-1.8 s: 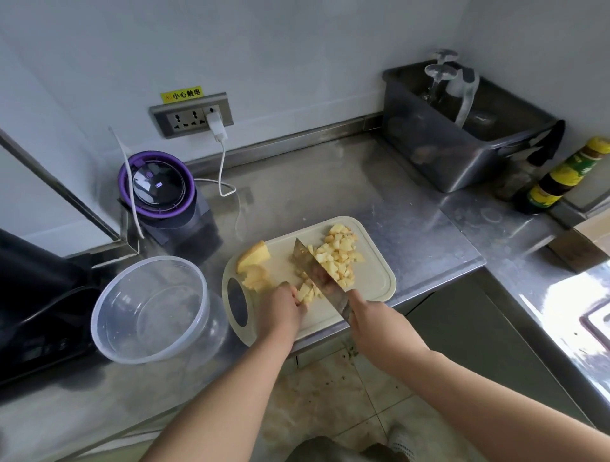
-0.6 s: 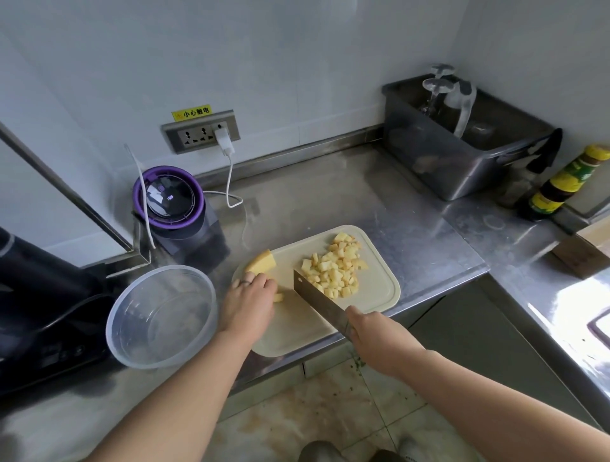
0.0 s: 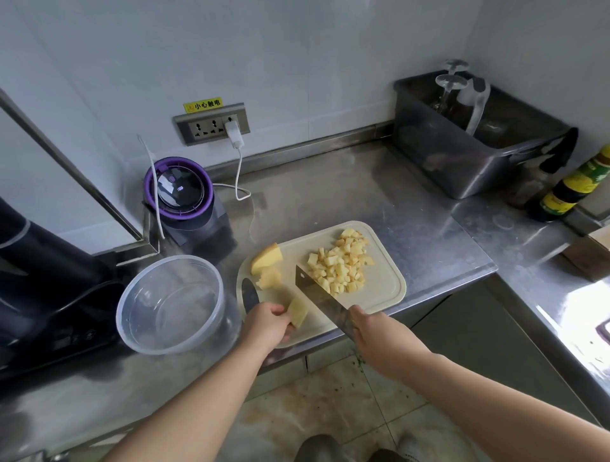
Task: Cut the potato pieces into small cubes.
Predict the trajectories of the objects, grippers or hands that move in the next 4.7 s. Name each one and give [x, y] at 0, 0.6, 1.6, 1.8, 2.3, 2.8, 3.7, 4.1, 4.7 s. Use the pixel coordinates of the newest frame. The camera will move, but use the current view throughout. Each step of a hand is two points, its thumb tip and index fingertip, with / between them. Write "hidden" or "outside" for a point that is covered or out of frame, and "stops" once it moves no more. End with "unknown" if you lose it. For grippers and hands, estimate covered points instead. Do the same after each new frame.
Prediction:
steel cleaver: [324, 302] [320, 303] [323, 290] [317, 298] [313, 299] [316, 299] [309, 305] [319, 301] [333, 300]
peeled potato slice: [297, 311] [307, 308] [308, 300] [308, 303] [306, 304] [303, 306] [299, 305] [304, 304] [310, 304]
left hand: [290, 312]/[286, 308] [305, 313]/[300, 301] [307, 297]/[299, 292] [302, 296]/[296, 293] [301, 298]/[299, 298] [298, 299]/[295, 296] [290, 301]/[291, 297] [293, 303]/[293, 295] [304, 315]/[301, 306]
right hand: [360, 328]/[354, 324] [360, 336]/[347, 321] [371, 326]/[354, 314] [372, 337]/[349, 318] [368, 339]/[343, 316] [364, 335]/[344, 319] [359, 343]/[333, 320] [370, 341]/[354, 330] [373, 331]/[367, 327]

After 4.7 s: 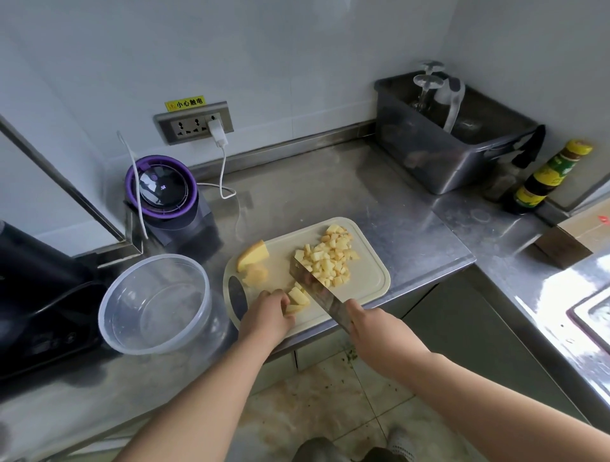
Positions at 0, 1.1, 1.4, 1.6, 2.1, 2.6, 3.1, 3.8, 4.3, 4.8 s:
steel cleaver: [319, 293] [293, 316] [297, 296] [316, 277] [336, 264] [344, 260] [342, 263] [302, 299] [304, 295] [297, 298]
peeled potato slice: [297, 299] [280, 314] [283, 308] [296, 298] [300, 297] [302, 297] [304, 299] [279, 311] [287, 302] [285, 303]
left hand: [291, 310]/[288, 302] [269, 316]/[270, 309] [283, 307]/[273, 295] [287, 301]/[281, 291] [291, 286]/[289, 278] [296, 296]/[308, 281] [299, 293]/[309, 277] [281, 314]/[274, 300] [281, 303]/[279, 295] [283, 304]/[279, 297]
right hand: [359, 322]/[352, 318] [348, 351]/[321, 325] [346, 329]/[335, 323] [357, 309]/[350, 304] [366, 293]/[367, 292] [375, 292]/[375, 290] [370, 293]/[374, 293] [337, 318]/[332, 316] [346, 325]/[332, 313] [353, 334]/[329, 319]

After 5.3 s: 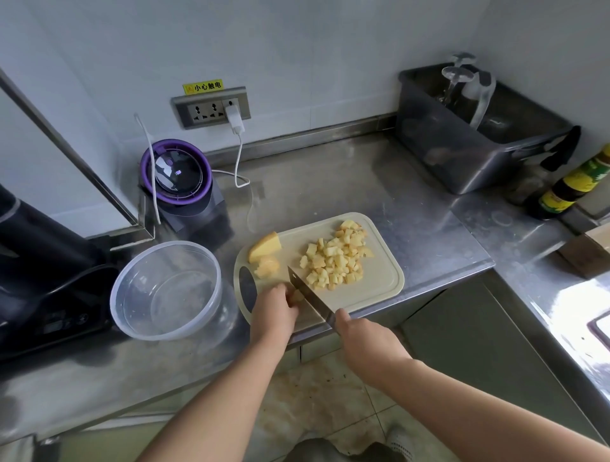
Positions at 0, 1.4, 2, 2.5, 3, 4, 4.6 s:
steel cleaver: [313, 297] [333, 276] [322, 270] [315, 278] [301, 274] [298, 268] [294, 264]
peeled potato slice: [295, 297] [306, 282] hidden hidden hidden hidden hidden
left hand: [290, 298]/[288, 291] [302, 279]/[298, 271] [266, 278]/[256, 260] [265, 274]/[258, 263] [265, 274]/[259, 267] [268, 271]/[261, 267] [269, 265]/[260, 262]
right hand: [363, 337]/[339, 314] [370, 302]/[365, 299] [361, 297]/[356, 294] [354, 299]/[348, 292] [347, 292]/[332, 280] [344, 283]/[326, 270] [341, 274]/[320, 264]

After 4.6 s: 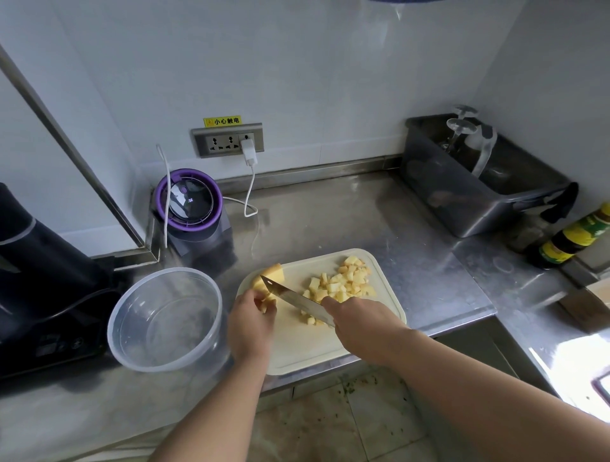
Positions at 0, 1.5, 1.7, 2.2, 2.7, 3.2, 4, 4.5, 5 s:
steel cleaver: [297, 300] [322, 314] [326, 316] [331, 317] [326, 320] [330, 322] [321, 325] [317, 326] [311, 323]
small peeled potato chunk: [263, 298] [280, 321] [287, 340] [289, 346] [294, 342] [284, 333] [285, 328] [294, 328] [297, 326]
left hand: [272, 298]/[262, 294] [293, 338]/[298, 324] [296, 335]/[292, 326] [276, 307]/[279, 302] [304, 345]/[288, 322] [294, 320]/[296, 323] [279, 337]/[285, 305] [290, 332]/[287, 307] [296, 328]/[287, 312]
right hand: [344, 314]/[324, 302] [357, 336]/[350, 326] [361, 337]/[355, 330] [370, 343]/[361, 334] [362, 346]/[356, 336] [368, 350]/[361, 336] [356, 351]/[348, 336] [360, 365]/[343, 342] [347, 356]/[333, 338]

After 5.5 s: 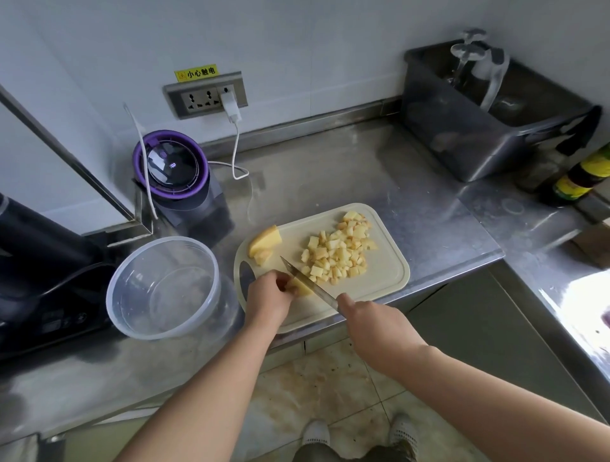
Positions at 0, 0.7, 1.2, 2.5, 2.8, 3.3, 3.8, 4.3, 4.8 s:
steel cleaver: [311, 285] [307, 288] [305, 289] [319, 280] [303, 295] [294, 307] [304, 305] [350, 258] [359, 248]
small peeled potato chunk: [298, 287] [297, 287] [294, 288] [299, 287] [289, 299] [285, 306] [285, 303] [299, 285] [304, 286]
left hand: [294, 283]/[288, 277] [289, 284]/[288, 279] [284, 282]/[281, 279] [294, 297]/[289, 287] [285, 301]/[279, 300] [281, 304]/[278, 301] [279, 306]/[275, 296] [286, 285]/[285, 280] [300, 285]/[312, 273]
right hand: [367, 319]/[345, 303] [360, 327]/[334, 303] [365, 329]/[336, 307] [367, 318]/[356, 313] [360, 334]/[338, 320] [356, 348]/[325, 315] [357, 340]/[344, 332] [385, 291]/[385, 293] [393, 278]/[393, 282]

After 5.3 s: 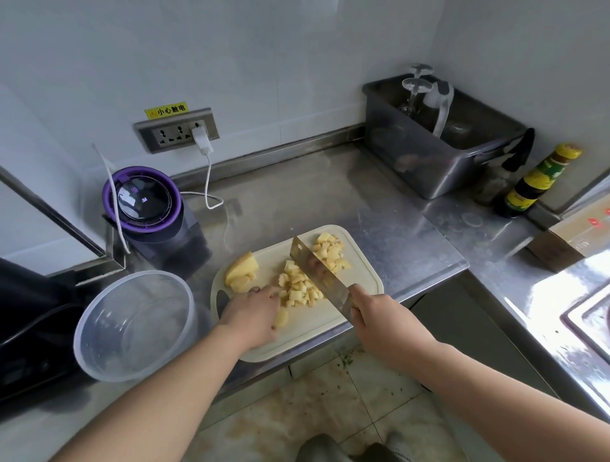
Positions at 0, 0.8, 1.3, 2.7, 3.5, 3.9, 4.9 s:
steel cleaver: [320, 276] [280, 314] [283, 319] [295, 299] [292, 303] [292, 303] [281, 321]
left hand: [278, 318]/[276, 302] [272, 320]/[263, 314] [264, 322]/[260, 313] [263, 311]/[261, 303] [266, 314]/[264, 312] [265, 314]/[265, 313] [270, 328]/[262, 317]
right hand: [355, 305]/[355, 304] [341, 350]/[314, 330] [335, 354]/[309, 331] [336, 329]/[325, 318] [334, 334]/[325, 323] [334, 335]/[325, 324] [344, 354]/[317, 337]

